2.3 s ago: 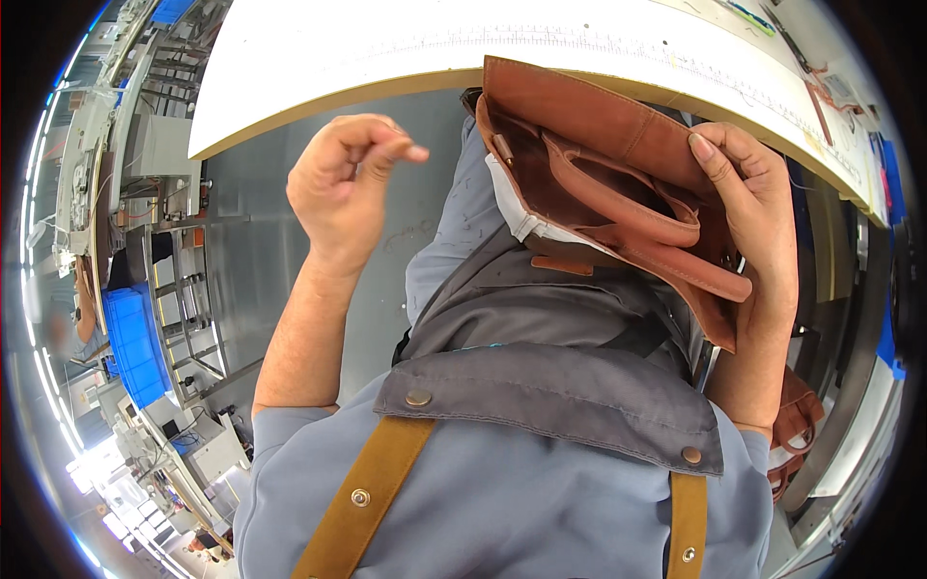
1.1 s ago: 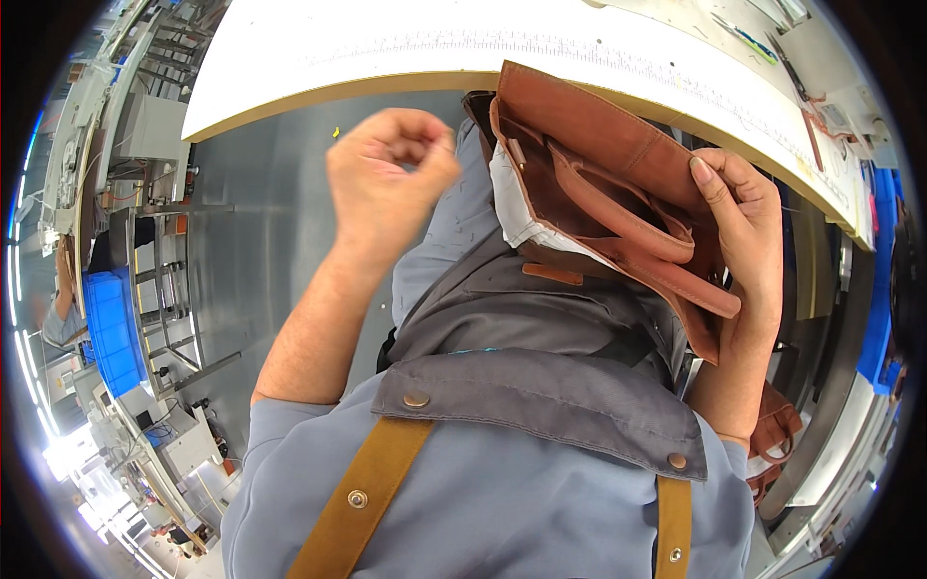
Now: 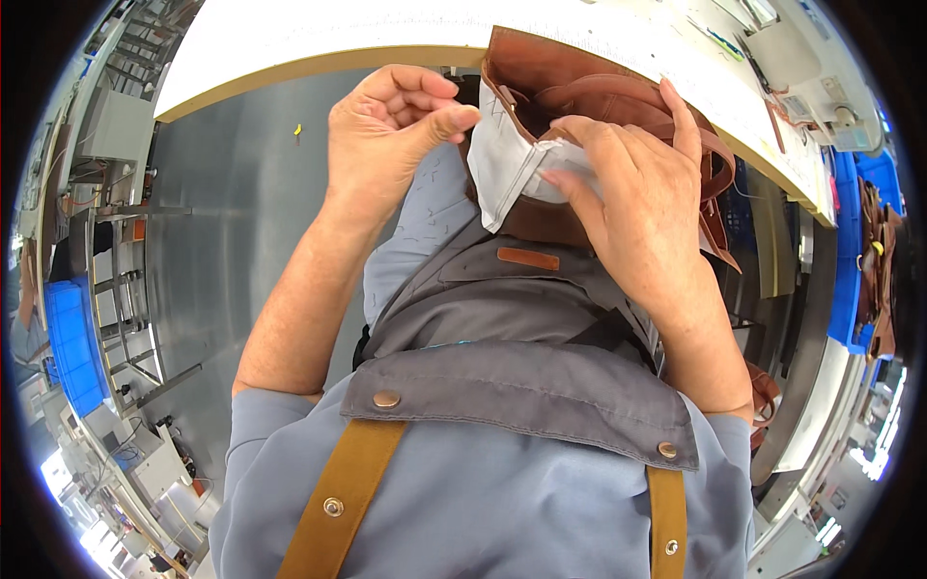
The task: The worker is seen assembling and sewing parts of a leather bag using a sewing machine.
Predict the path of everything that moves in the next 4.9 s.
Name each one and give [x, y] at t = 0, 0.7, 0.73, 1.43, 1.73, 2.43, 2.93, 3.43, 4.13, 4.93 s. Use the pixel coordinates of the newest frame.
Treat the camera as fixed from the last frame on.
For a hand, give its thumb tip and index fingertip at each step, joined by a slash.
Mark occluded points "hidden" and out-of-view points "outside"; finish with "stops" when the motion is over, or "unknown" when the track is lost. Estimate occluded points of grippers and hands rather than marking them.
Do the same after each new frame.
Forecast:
brown leather bag with white lining: [579, 138] [592, 153] [593, 154] [581, 144] [589, 161] [599, 168] [599, 162] [607, 158] [605, 130] [595, 138]
left hand: [472, 114]/[456, 98] [498, 169]/[501, 160] [498, 170]/[499, 162] [497, 179]/[492, 180] [498, 187]/[502, 168] [496, 183]/[512, 174] [406, 198]/[402, 200] [518, 203]/[539, 181] [530, 170]/[542, 160] [506, 185]/[501, 181]
right hand: [562, 170]/[567, 129] [541, 215]/[554, 203] [542, 222]/[554, 208] [562, 188]/[558, 168] [566, 229]/[576, 216] [544, 276]/[570, 252] [553, 255]/[577, 221] [561, 231]/[573, 200] [576, 178]/[558, 157] [574, 207]/[568, 171]

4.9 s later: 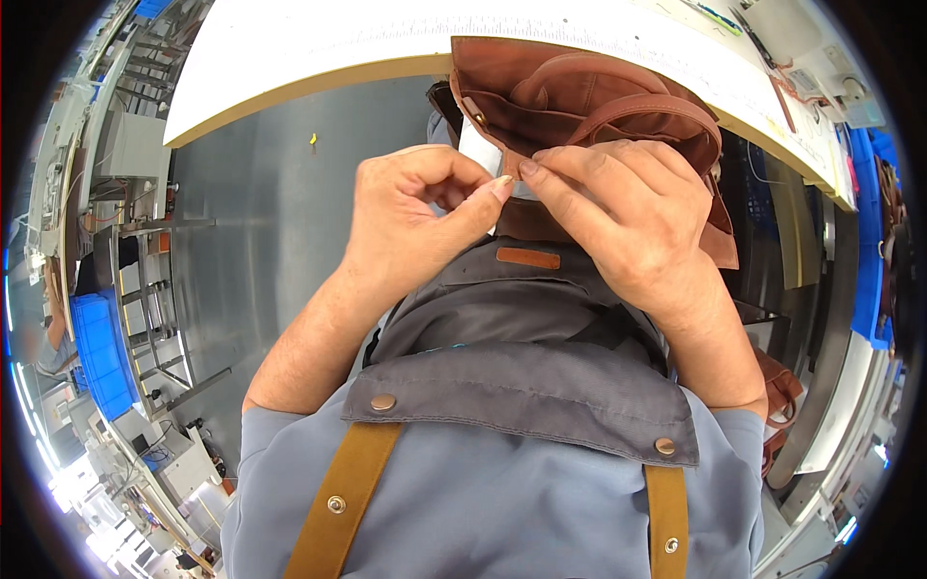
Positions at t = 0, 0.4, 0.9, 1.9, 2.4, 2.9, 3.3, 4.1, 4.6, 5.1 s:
brown leather bag with white lining: [577, 133] [578, 136] [591, 150] [590, 147] [592, 151] [599, 152] [599, 148] [598, 152] [624, 134] [628, 146]
left hand: [490, 189]/[485, 185] [481, 186]/[496, 181] [535, 175]/[502, 140] [548, 182]/[549, 161] [482, 196]/[459, 190] [547, 147]/[526, 150] [528, 109]/[513, 112] [565, 192]/[560, 208] [644, 199]/[650, 179] [638, 187]/[635, 178]
right hand: [559, 208]/[545, 171] [558, 215]/[553, 176] [610, 213]/[615, 175] [603, 200]/[602, 176] [600, 193]/[604, 178] [653, 198]/[653, 189] [657, 167]/[651, 159] [697, 206]/[707, 197] [660, 197]/[665, 187] [657, 196]/[664, 186]

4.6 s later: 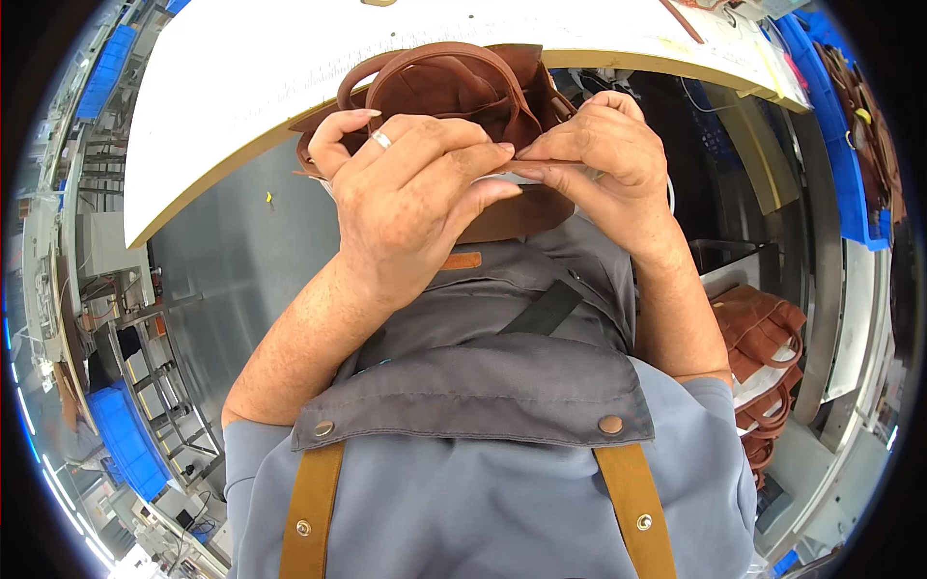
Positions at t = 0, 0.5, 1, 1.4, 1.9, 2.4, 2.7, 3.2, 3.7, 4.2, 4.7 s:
brown leather bag with white lining: [463, 123] [471, 134] [480, 121] [493, 156] [515, 146] [506, 150] [498, 154] [490, 173] [494, 172] [490, 175] [457, 150]
left hand: [503, 180]/[493, 159] [488, 171]/[485, 163] [526, 210]/[497, 184] [549, 142]/[530, 142] [578, 160]/[578, 136] [560, 120]/[526, 140] [509, 220]/[525, 207] [520, 280]/[535, 254] [577, 271]/[605, 221] [568, 258]/[585, 240] [550, 215]/[542, 197]
right hand: [536, 168]/[531, 157] [531, 170]/[530, 157] [537, 166]/[535, 149] [545, 162]/[565, 141] [566, 164]/[583, 145] [576, 166]/[588, 149] [624, 199]/[624, 176] [594, 182]/[605, 181] [597, 173]/[590, 183] [588, 201]/[583, 234] [575, 203]/[549, 199]

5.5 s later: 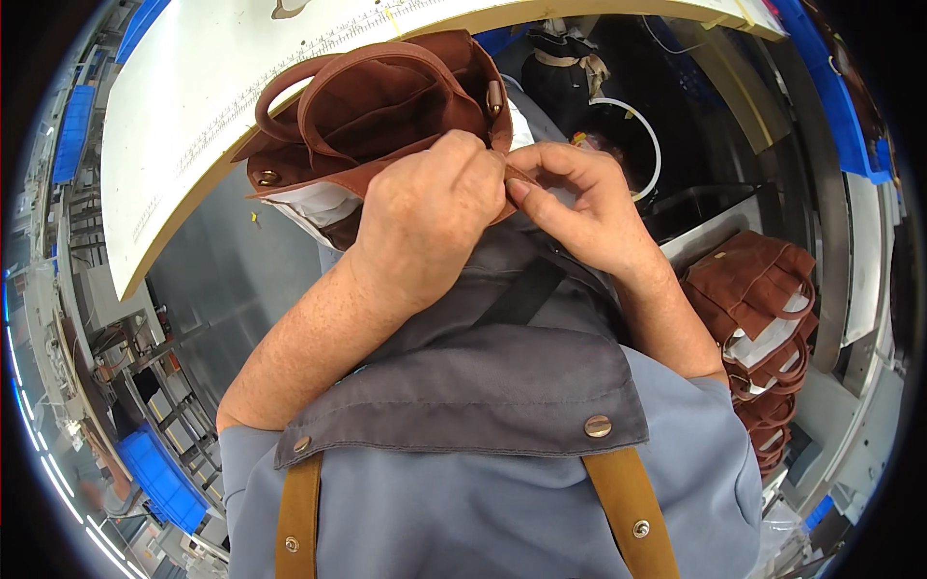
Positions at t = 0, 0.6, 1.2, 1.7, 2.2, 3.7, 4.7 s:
brown leather bag with white lining: [384, 145] [380, 132] [392, 129] [400, 119] [397, 120] [417, 167] [397, 218]
left hand: [488, 181]/[493, 173] [476, 157]/[490, 131] [530, 183]/[497, 125] [538, 210]/[494, 117] [497, 171]/[498, 135] [484, 254]/[501, 235] [394, 264]/[400, 235]
right hand: [515, 189]/[498, 171] [514, 189]/[500, 171] [527, 136]/[529, 124] [539, 125]/[540, 121] [528, 132]/[532, 117] [539, 85]/[544, 79] [438, 171]/[432, 146]

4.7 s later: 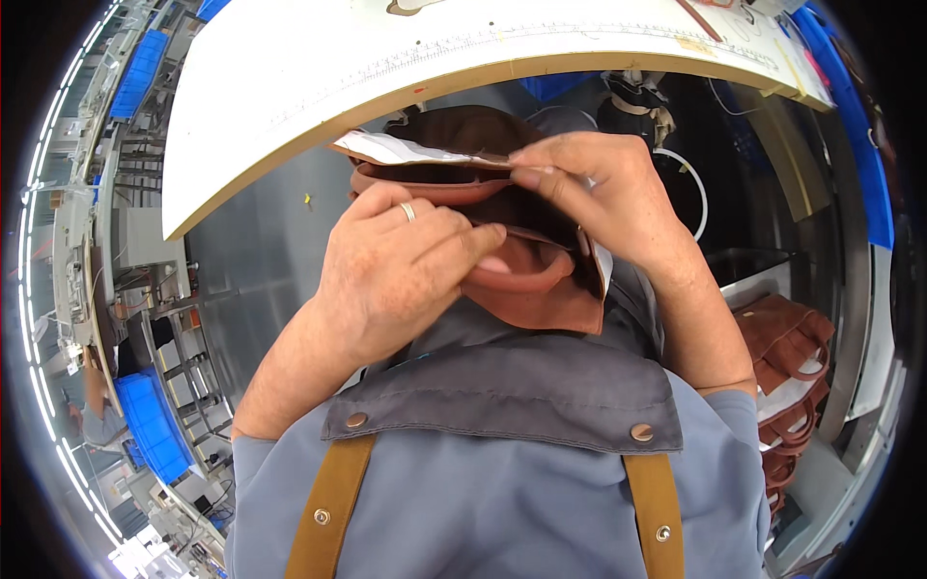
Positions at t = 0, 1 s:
left hand: [476, 256]/[491, 230] [491, 77]/[490, 67]
right hand: [527, 185]/[523, 163] [566, 140]/[542, 148]

